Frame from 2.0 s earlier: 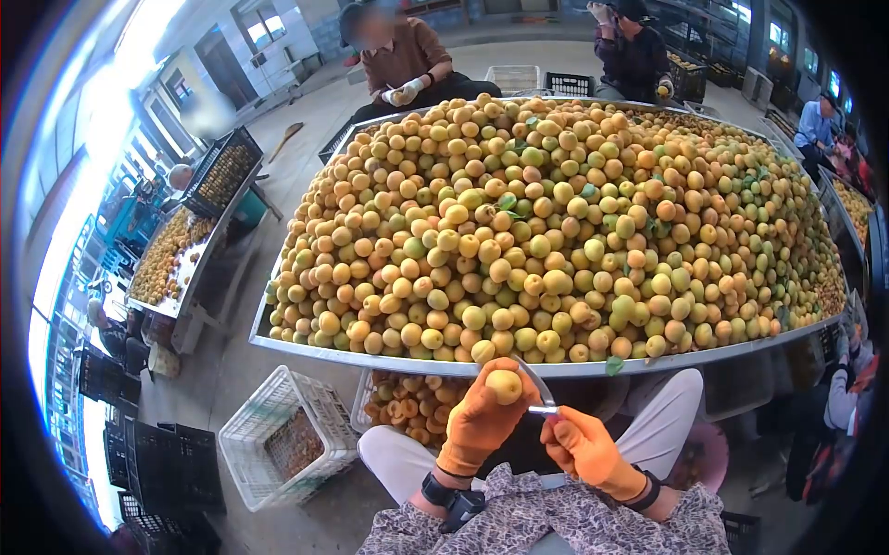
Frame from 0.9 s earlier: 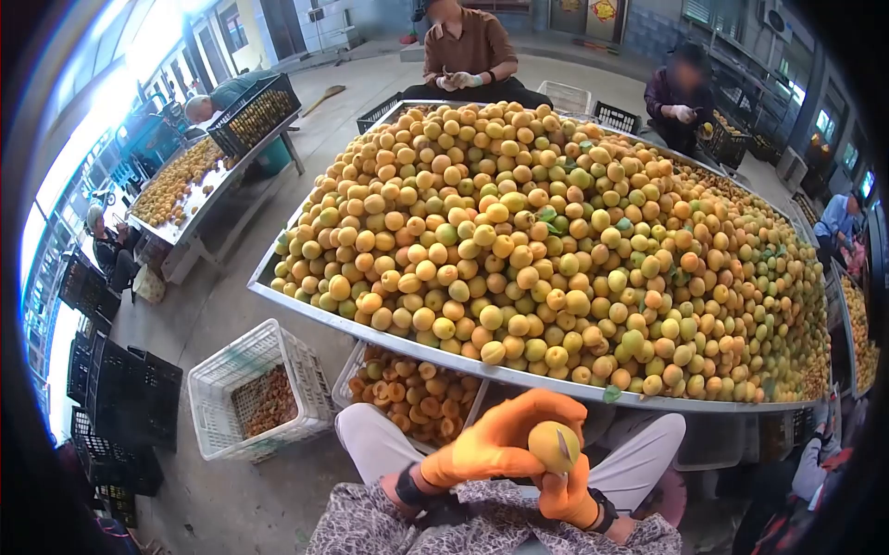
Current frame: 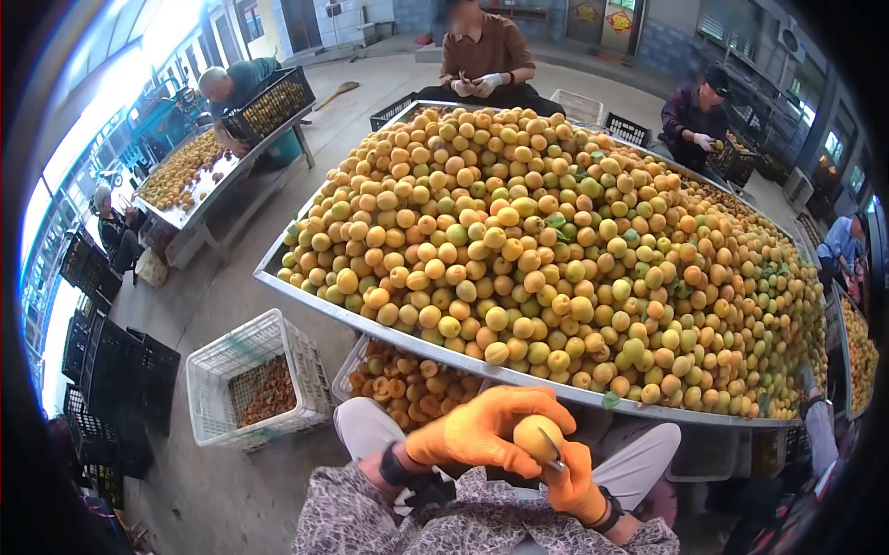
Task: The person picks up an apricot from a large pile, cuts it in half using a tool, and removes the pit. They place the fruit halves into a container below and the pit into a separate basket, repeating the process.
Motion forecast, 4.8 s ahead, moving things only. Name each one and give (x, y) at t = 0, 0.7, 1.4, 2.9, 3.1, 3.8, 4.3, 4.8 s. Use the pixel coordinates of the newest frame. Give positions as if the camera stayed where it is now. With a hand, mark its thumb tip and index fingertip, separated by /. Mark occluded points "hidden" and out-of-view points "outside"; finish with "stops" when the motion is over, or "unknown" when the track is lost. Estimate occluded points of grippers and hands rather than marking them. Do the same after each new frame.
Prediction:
red-handled curved pitting knife: (557, 459) (565, 456) (522, 411) (517, 396) (521, 414) (518, 377) (557, 428) (544, 428)
yellow-orange apricot: (538, 438) (542, 437) (516, 422) (501, 424) (516, 434) (513, 439) hidden hidden
left hand: (538, 483)/(566, 429) (554, 473)/(566, 422) (520, 435)/(529, 392) (497, 416)/(503, 408) (519, 431)/(525, 417) (526, 437)/(535, 430) (416, 313)/(419, 301) (427, 290)/(416, 270)
right hand: (547, 465)/(535, 461) (556, 459)/(543, 450) (517, 442)/(524, 392) (495, 440)/(493, 416) (512, 451)/(519, 432) (504, 394)/(505, 383) (559, 437)/(556, 436) (546, 445)/(544, 443)

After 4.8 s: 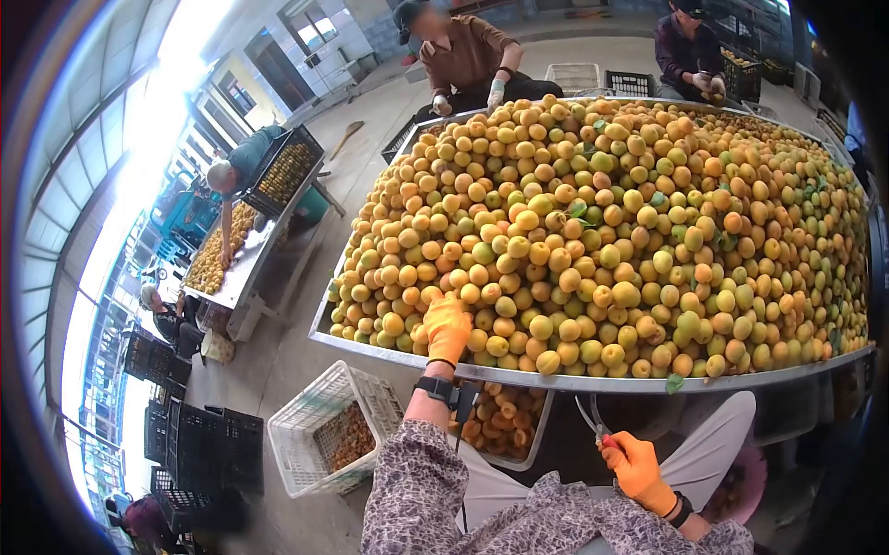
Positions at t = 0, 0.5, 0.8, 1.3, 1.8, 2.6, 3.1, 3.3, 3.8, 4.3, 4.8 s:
red-handled curved pitting knife: (601, 432) (564, 410) (540, 424) (560, 437) (571, 416) (578, 454) (590, 482) (598, 493) (604, 498) (610, 489) (615, 492)
yellow apricot: (446, 301) (496, 397) (516, 426) (528, 439) (542, 424) (551, 431) (558, 474) (565, 485) (572, 495) (569, 485) (575, 487)
left hand: (467, 315)/(452, 299) (478, 397)/(510, 373) (495, 429)/(532, 404) (530, 440)/(543, 421) (545, 425)/(546, 407) (523, 445)/(577, 412) (560, 512)/(587, 447) (548, 519)/(601, 473) (557, 536)/(605, 483) (560, 526)/(598, 473) (571, 531)/(604, 481)
right hand: (605, 449)/(605, 447) (575, 427)/(564, 442) (554, 440)/(548, 457) (553, 452)/(561, 458) (585, 427)/(600, 458) (586, 471)/(585, 483) (584, 495)/(573, 480) (587, 491)/(574, 473) (587, 499)/(569, 480) (594, 489)/(579, 486) (579, 497)/(578, 473)

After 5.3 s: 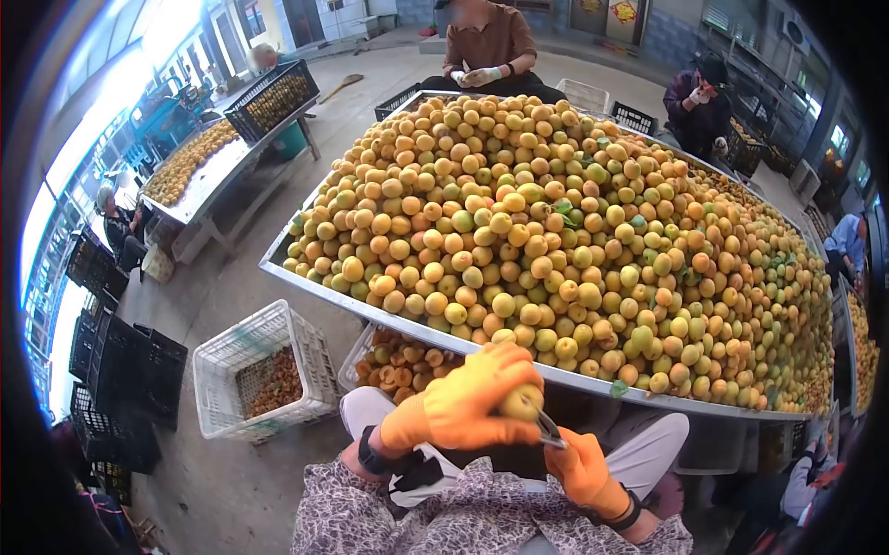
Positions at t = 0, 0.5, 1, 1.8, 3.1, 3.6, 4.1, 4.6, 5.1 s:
red-handled curved pitting knife: (550, 432) (525, 404) (512, 440) (549, 385) (497, 429) (498, 432) (484, 447) (578, 396) (600, 391)
yellow apricot: (520, 404) (518, 407) (525, 420) (529, 407) (462, 445) (490, 442) (489, 457) (452, 389) hidden
left hand: (534, 441)/(537, 391) (528, 394)/(540, 375) (530, 392)/(549, 410) (524, 404)/(525, 387) (444, 405)/(467, 431) (485, 405)/(504, 425) (488, 415)/(498, 440) (439, 366)/(453, 370) (455, 321)/(452, 309)
right hand: (554, 449)/(553, 460) (524, 432)/(528, 379) (523, 441)/(522, 395) (525, 412)/(526, 399) (476, 462)/(477, 428) (495, 453)/(496, 420) (493, 458)/(496, 436) (581, 407)/(587, 391) (606, 406)/(601, 413)

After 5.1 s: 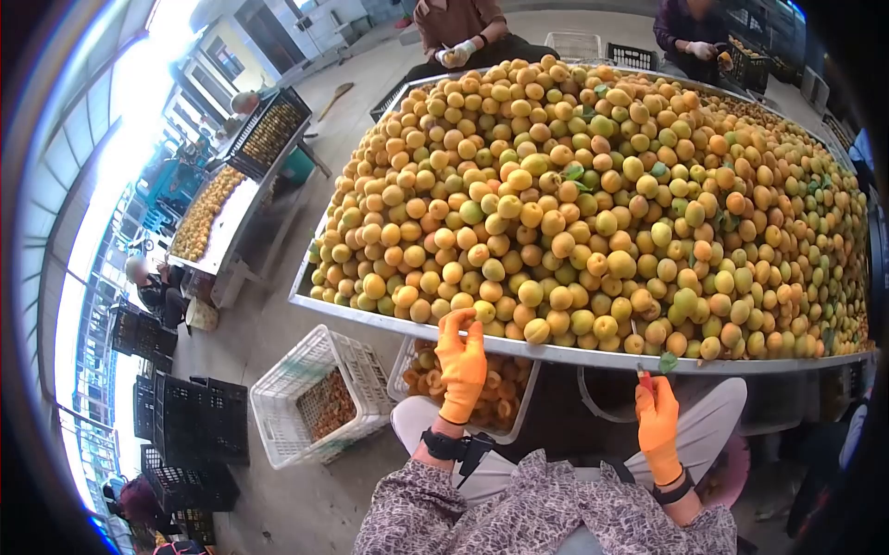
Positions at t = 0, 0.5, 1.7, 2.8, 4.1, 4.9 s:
red-handled curved pitting knife: (643, 375) (657, 391) (621, 372) (583, 404) (695, 377) (655, 417)
pale orange apricot: hidden (452, 273) (452, 266) (558, 411) (629, 390) (624, 381)
left hand: (477, 325)/(472, 312) (466, 269)/(461, 263) (467, 278)/(462, 246) (581, 426)/(580, 399) (635, 417)/(646, 388) (611, 375)/(641, 364)
right hand: (650, 393)/(647, 398) (653, 403)/(644, 411) (622, 394)/(604, 399) (593, 426)/(590, 439) (702, 392)/(707, 401) (666, 437)/(644, 460)

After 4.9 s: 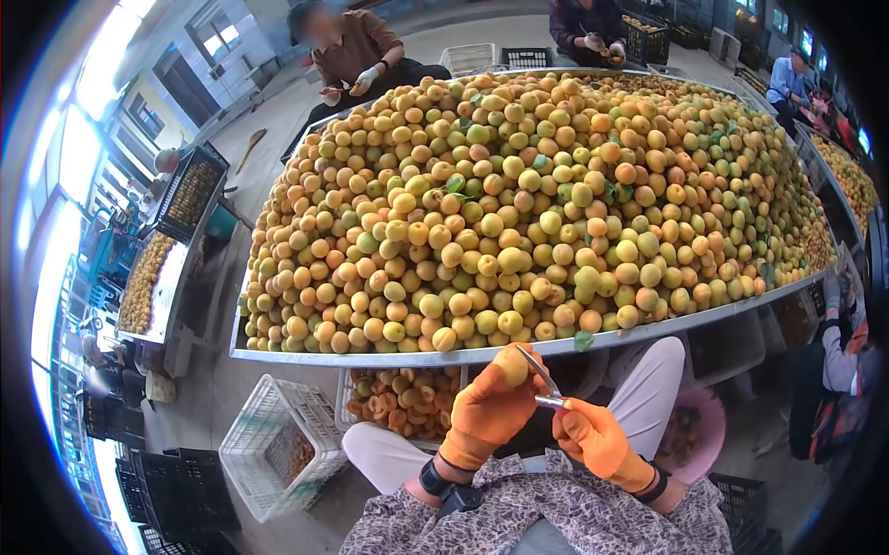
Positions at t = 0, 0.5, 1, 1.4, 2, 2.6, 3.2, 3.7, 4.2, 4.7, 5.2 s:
red-handled curved pitting knife: (554, 395) (545, 418) (540, 428) (536, 434) (543, 426) (547, 421) (542, 418) (549, 428) (565, 386) (498, 411) (514, 350)
pale orange apricot: (510, 368) (503, 401) (504, 413) (501, 423) (500, 424) (499, 416) (499, 414) (499, 429) (476, 390) (496, 414) (484, 401)
left hand: (491, 364)/(527, 349) (514, 430)/(511, 368) (509, 440)/(513, 383) (502, 447)/(514, 399) (497, 456)/(516, 390) (507, 455)/(517, 389) (509, 441)/(514, 386) (512, 462)/(517, 404) (469, 392)/(500, 369) (506, 412)/(514, 374) (465, 384)/(482, 375)
right hand: (568, 412)/(560, 437) (553, 435)/(556, 448) (541, 443)/(552, 449) (534, 448)/(547, 450) (540, 435)/(542, 434) (538, 431)/(537, 425) (534, 426)/(545, 430) (543, 438)/(540, 436) (528, 426)/(532, 381) (497, 429)/(488, 385) (507, 383)/(485, 379)

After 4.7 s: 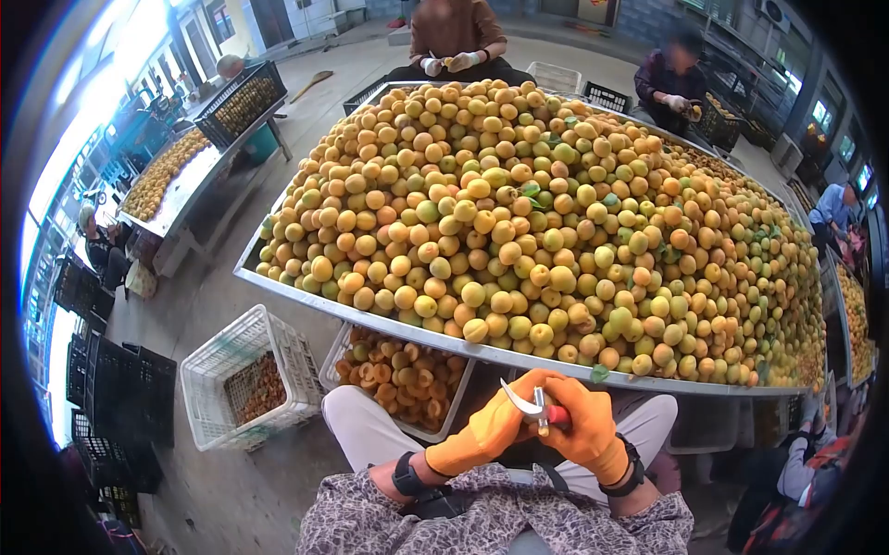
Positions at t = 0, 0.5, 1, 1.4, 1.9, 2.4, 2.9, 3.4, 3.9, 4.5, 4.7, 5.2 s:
red-handled curved pitting knife: (539, 411) (577, 357) (444, 354) (459, 397) (443, 423) (573, 388) (590, 386) (634, 412) (613, 393) (604, 399) (593, 399) (583, 399)
pale orange apricot: (535, 413) (531, 397) (410, 411) (413, 421) (443, 424) hidden hidden hidden hidden hidden hidden hidden
left hand: (547, 414)/(561, 380) (517, 377)/(532, 373) (388, 379)/(419, 402) (395, 388)/(420, 415) (437, 389)/(461, 411) (362, 338)/(372, 341) (383, 212)/(384, 208) (459, 181)/(447, 177) (459, 221)/(457, 202) (405, 242)/(388, 226) (399, 253)/(375, 233) (380, 282)/(362, 268)
right hand: (529, 429)/(539, 384) (568, 385)/(536, 377) (427, 378)/(430, 335) (439, 427)/(438, 394) (455, 432)/(455, 418) (562, 401)/(576, 386) (593, 403)/(583, 404) (629, 425)/(624, 419) (616, 403)/(604, 409) (605, 411)/(595, 415) (593, 414)/(585, 416) (581, 414)/(574, 409)

